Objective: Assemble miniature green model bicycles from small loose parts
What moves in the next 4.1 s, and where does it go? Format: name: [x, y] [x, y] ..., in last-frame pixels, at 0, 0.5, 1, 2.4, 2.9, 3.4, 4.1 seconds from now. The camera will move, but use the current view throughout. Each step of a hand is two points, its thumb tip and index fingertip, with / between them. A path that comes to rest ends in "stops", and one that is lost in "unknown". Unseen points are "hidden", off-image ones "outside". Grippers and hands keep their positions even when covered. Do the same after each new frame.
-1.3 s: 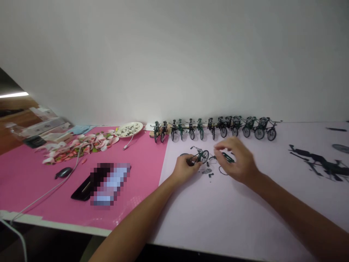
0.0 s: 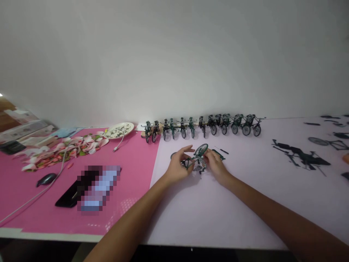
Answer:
partly assembled green model bicycle: [197, 158] [196, 160] [196, 165] [195, 173] stops
left hand: [196, 166]/[194, 146] [198, 177]/[194, 146] [196, 160]/[198, 153] [201, 166]/[196, 157] stops
right hand: [203, 152]/[203, 156] [201, 155]/[201, 158] [200, 157]/[199, 161] stops

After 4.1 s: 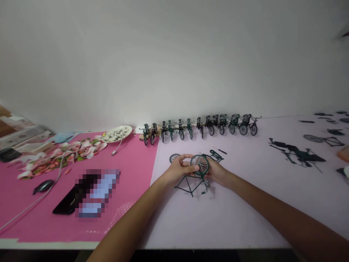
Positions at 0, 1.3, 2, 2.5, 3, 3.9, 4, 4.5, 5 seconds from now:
left hand: [200, 168]/[194, 158] [200, 168]/[194, 159] [199, 168]/[194, 159] [201, 169]/[194, 160] [200, 167]/[196, 164] [200, 166]/[191, 169] [200, 166]/[192, 168] [200, 166]/[194, 161] [200, 168]/[195, 162]

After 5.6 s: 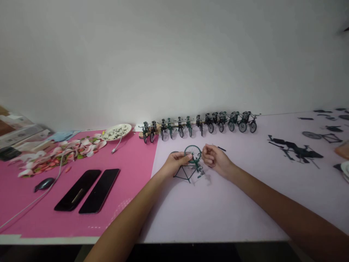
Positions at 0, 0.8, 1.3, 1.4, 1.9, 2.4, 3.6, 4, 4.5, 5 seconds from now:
partly assembled green model bicycle: [190, 163] [179, 154] [178, 154] [178, 154] [175, 152] [176, 153] [177, 154] [177, 154] [177, 154] [181, 156]
left hand: [193, 156]/[192, 158] [181, 145]/[179, 149] [179, 145]/[177, 149] [179, 145]/[177, 149] [176, 142]/[174, 146] [177, 144]/[175, 148] [178, 144]/[176, 147] [178, 144]/[176, 147] [179, 144]/[176, 149] [184, 147]/[183, 148]
right hand: [203, 144]/[206, 153] [201, 153]/[201, 156] [204, 156]/[204, 162] [206, 156]/[205, 161] [193, 164]/[189, 165] [190, 170]/[185, 170] [198, 156]/[195, 149] [199, 157]/[193, 153] [198, 161]/[193, 155] [197, 154]/[199, 146]

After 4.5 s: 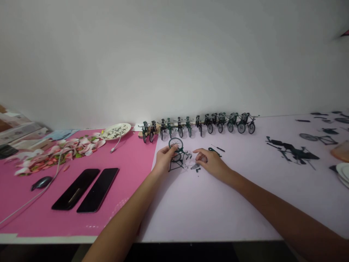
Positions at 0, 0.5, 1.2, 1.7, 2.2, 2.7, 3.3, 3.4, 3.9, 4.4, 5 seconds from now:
partly assembled green model bicycle: [177, 154] [181, 156] [185, 159] [187, 160] [188, 161] [185, 156] [184, 152] [185, 153] [186, 154] [187, 155] [190, 156]
left hand: [179, 145]/[176, 149] [184, 147]/[183, 148] [188, 149]/[187, 152] [193, 157]/[190, 154] [195, 159]/[192, 156] [191, 153]/[189, 151] [186, 154]/[187, 146] [186, 154]/[188, 146] [187, 156]/[190, 148] [190, 158]/[193, 149] [190, 159]/[193, 149]
right hand: [197, 161]/[192, 155] [197, 155]/[199, 146] [199, 151]/[197, 151] [199, 152]/[196, 149] [198, 153]/[197, 155] [200, 155]/[193, 157] [199, 155]/[194, 155] [198, 156]/[193, 156] [196, 160]/[190, 157] [194, 159]/[192, 160] [193, 159]/[192, 160]

